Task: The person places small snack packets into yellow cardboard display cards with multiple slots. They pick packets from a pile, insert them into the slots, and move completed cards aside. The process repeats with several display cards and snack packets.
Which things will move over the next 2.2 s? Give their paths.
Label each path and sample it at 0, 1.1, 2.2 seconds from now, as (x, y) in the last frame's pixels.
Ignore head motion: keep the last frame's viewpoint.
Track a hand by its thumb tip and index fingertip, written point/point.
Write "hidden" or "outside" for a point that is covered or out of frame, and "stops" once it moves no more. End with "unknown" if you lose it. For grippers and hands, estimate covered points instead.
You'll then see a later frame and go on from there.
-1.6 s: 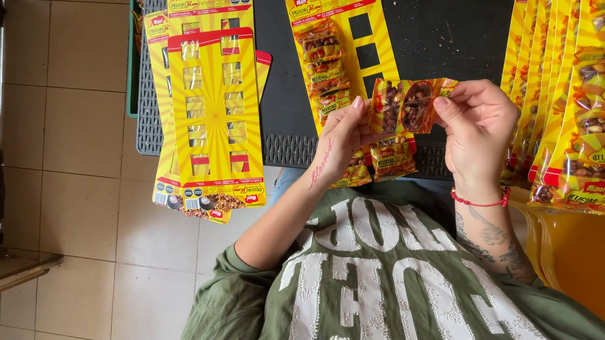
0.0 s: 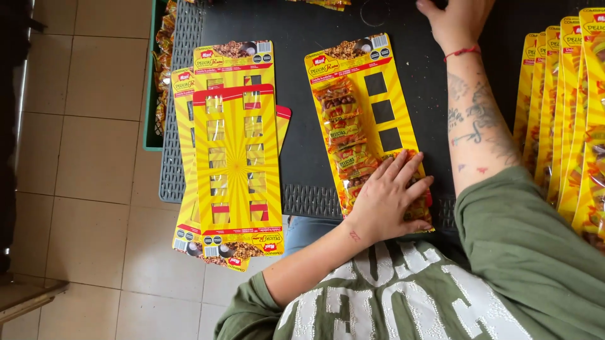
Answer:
small yellow-orange snack packet: (402, 167) (407, 200) hidden
small yellow-orange snack packet: hidden (420, 169) (386, 138)
left hand: (431, 231)/(430, 179) (408, 169)/(403, 157) (428, 183)/(419, 142)

